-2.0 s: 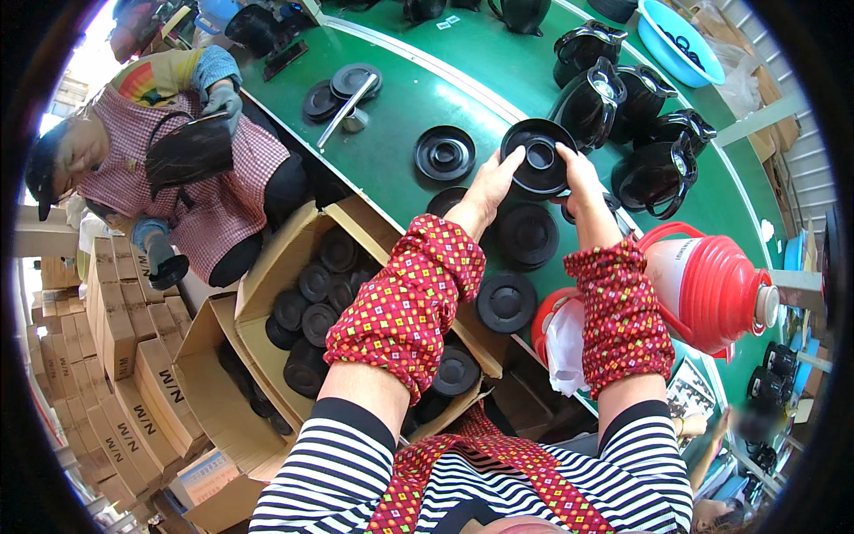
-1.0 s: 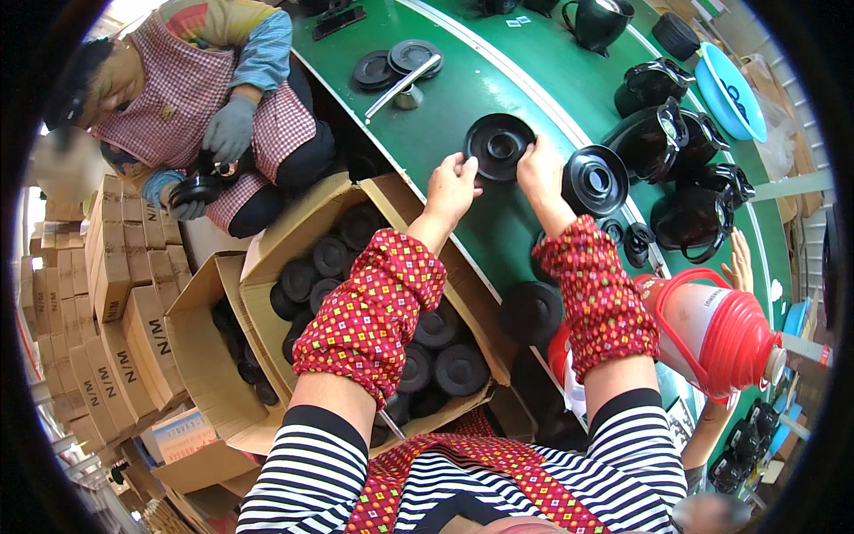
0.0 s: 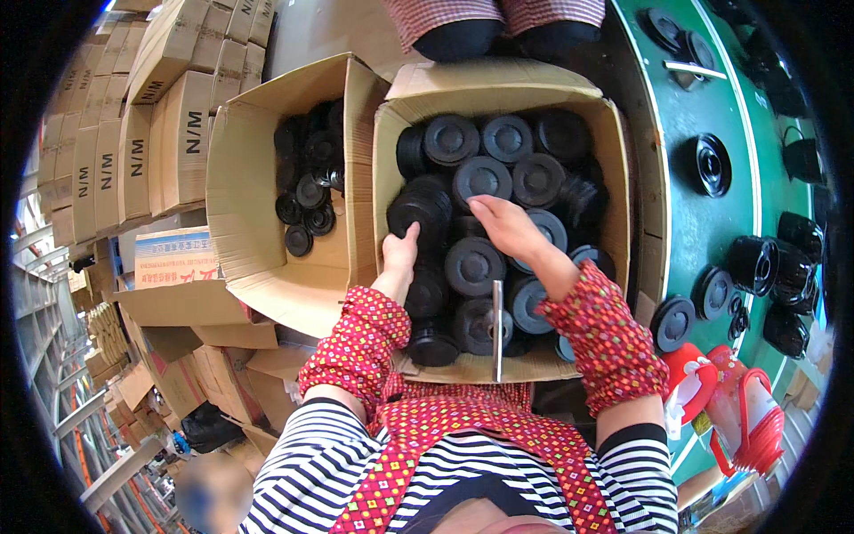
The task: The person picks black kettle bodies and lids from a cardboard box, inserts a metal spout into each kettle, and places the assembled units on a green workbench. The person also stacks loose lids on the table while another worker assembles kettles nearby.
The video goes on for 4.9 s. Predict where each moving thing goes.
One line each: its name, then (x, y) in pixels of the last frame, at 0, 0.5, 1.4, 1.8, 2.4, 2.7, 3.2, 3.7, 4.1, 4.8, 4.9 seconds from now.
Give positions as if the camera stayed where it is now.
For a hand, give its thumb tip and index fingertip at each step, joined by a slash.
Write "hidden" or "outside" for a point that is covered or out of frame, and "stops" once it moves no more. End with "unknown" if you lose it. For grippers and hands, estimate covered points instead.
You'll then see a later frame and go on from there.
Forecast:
tall stack of black lids: (420, 211) (443, 222) (410, 236) (589, 199) (691, 199) (718, 163) (736, 160) stops
tall stack of black lids: (540, 234) hidden hidden hidden hidden hidden hidden (533, 241) (534, 244) (509, 238) (511, 239)
left hand: (416, 222)/(406, 233) (430, 225)/(430, 237) (384, 242)/(388, 239) (590, 197)/(569, 154) (708, 183)/(697, 167) (732, 147)/(727, 150) (738, 134)/(692, 106) (498, 206)/(493, 218) (535, 232)/(522, 216) (512, 230)/(518, 218) (510, 231)/(516, 215)
right hand: (475, 201)/(475, 201) (440, 181)/(448, 185) (409, 184)/(433, 186) (642, 183)/(621, 174) (719, 237)/(688, 211) (744, 208)/(710, 181) (743, 215)/(720, 204) (533, 234)/(555, 236) (556, 208)/(538, 216) (543, 217)/(537, 225) (545, 213)/(538, 223)

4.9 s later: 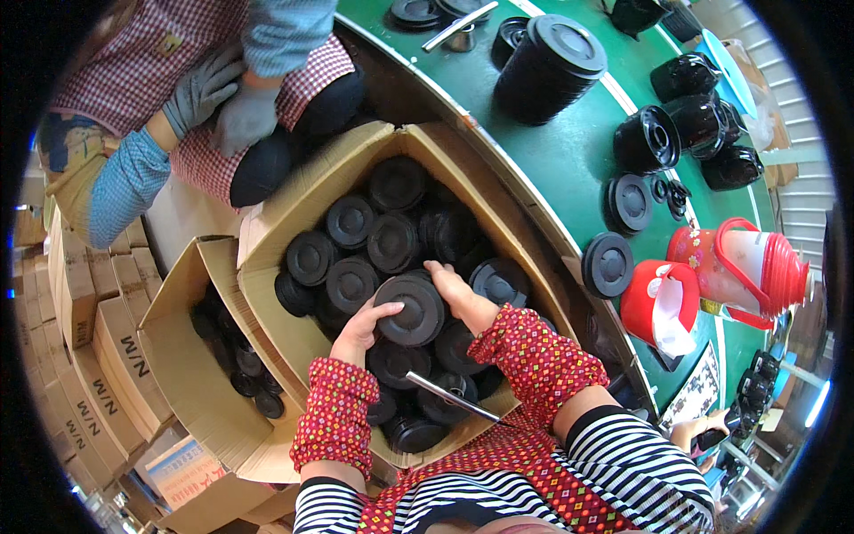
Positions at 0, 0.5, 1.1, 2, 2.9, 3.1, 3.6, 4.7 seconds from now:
tall stack of black lids: (410, 308) (413, 298) (532, 125) (531, 77) stops
tall stack of black lids: (499, 284) (499, 284) (499, 284) (499, 284) (479, 290) (476, 285) (554, 221) (583, 95)
left hand: (400, 306)/(401, 284) (389, 289)/(398, 270) (508, 119)/(494, 112) (476, 193)/(464, 207) (468, 280)/(475, 283) (459, 273)/(468, 275) (547, 202)/(543, 193) (414, 288)/(400, 303)
right hand: (426, 261)/(432, 269) (425, 236)/(413, 246) (552, 122)/(528, 124) (516, 274)/(519, 263) (488, 268)/(476, 276) (484, 269)/(486, 267) (575, 208)/(549, 187) (617, 112)/(591, 146)

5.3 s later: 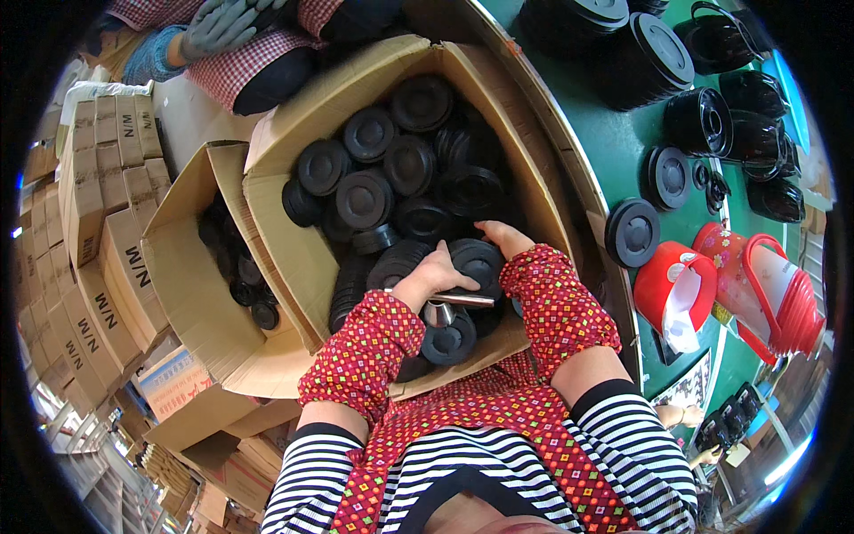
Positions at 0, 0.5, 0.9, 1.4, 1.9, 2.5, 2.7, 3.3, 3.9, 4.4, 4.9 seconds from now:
tall stack of black lids: (474, 267) (472, 268) (492, 261) (641, 130) (645, 71) (621, 57) stops
tall stack of black lids: (396, 267) (396, 267) (396, 267) (396, 267) (396, 267) (396, 267) (396, 267) (402, 269) (406, 274) (385, 273) (507, 243)
left hand: (475, 287)/(446, 246) (471, 269)/(461, 246) (487, 267)/(465, 213) (620, 129)/(580, 85) (628, 53)/(614, 48) (542, 62)/(494, 68) (423, 177)/(399, 162) (397, 283)/(366, 254) (398, 290)/(380, 249) (375, 288)/(362, 251) (494, 282)/(464, 200)
right hand: (475, 224)/(467, 237) (463, 231)/(452, 242) (490, 199)/(465, 221) (647, 146)/(604, 121) (679, 97)/(621, 73) (649, 181)/(663, 171) (634, 207)/(642, 190) (429, 234)/(430, 240) (422, 229)/(423, 239) (400, 227)/(404, 243) (554, 187)/(515, 180)

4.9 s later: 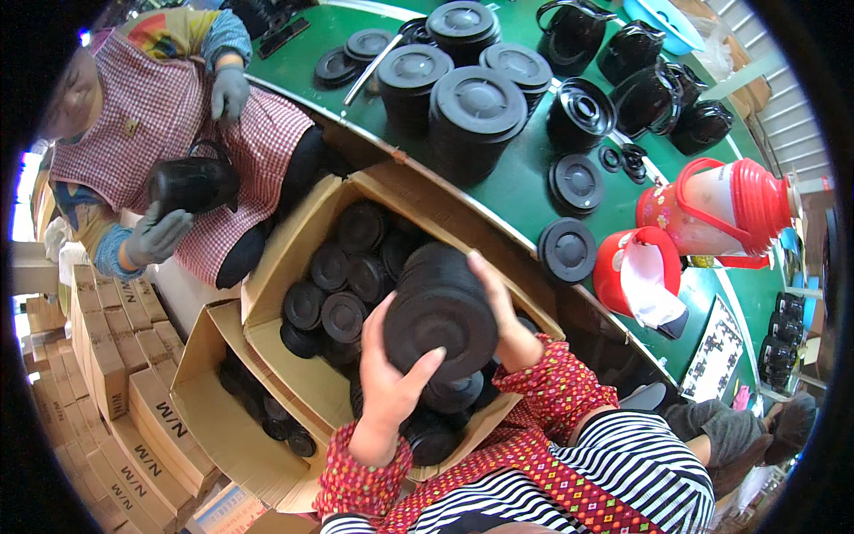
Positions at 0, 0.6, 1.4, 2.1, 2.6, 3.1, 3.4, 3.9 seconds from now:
tall stack of black lids: (440, 318) (539, 185) (539, 141) stops
round black lid: (567, 251) (567, 251) (558, 246) (547, 296) (588, 192) (590, 186) (576, 191) (582, 193)
left hand: (437, 352)/(394, 300) (537, 190)/(500, 165) (517, 210)/(484, 211) (507, 323)/(492, 281) (465, 343)/(449, 311) (439, 377)/(431, 362) (434, 390)/(427, 376) (402, 414)/(392, 402)
right hand: (471, 254)/(440, 264) (587, 195)/(542, 183) (534, 282)/(558, 218) (594, 259)/(542, 250) (565, 219)/(608, 183) (580, 174)/(610, 165) (573, 189)/(603, 186) (457, 338)/(454, 314)

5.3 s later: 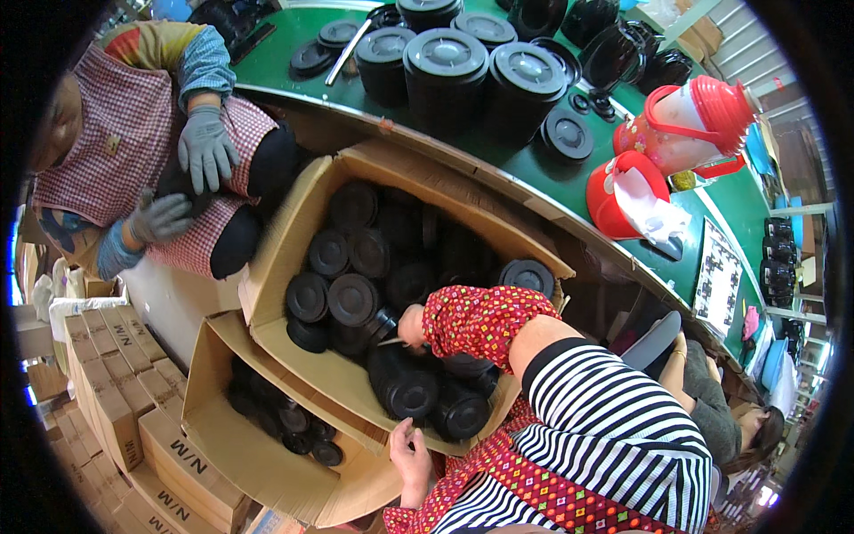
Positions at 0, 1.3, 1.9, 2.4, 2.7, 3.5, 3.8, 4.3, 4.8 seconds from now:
metal T-handle tool: (400, 342) (533, 158) (556, 162) stops
left hand: (419, 430)/(412, 418) (473, 392)/(468, 358) (457, 397)/(459, 370) unknown
right hand: (424, 342)/(420, 339) (546, 180)/(546, 176) (764, 484)/(789, 421) unknown

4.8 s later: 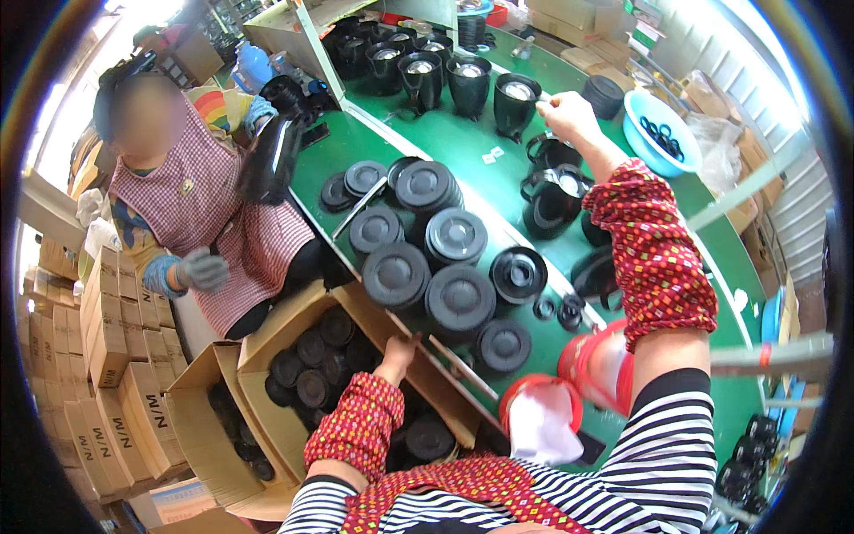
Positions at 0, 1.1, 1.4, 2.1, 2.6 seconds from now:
black kettle body with silver liner: (516, 104) (523, 97) (526, 64) (360, 464) (387, 483)
black kettle body with silver liner: (468, 84) (478, 79) (487, 23) (324, 407) (340, 475)
left hand: (417, 332)/(414, 344) (403, 352)/(400, 340) (411, 346)/(409, 343) (296, 436)/(311, 429) (329, 484)/(329, 461)
right hand: (535, 102)/(537, 112) (502, 68)/(503, 72) (510, 33)/(503, 27) (381, 431)/(357, 423) (370, 496)/(363, 494)

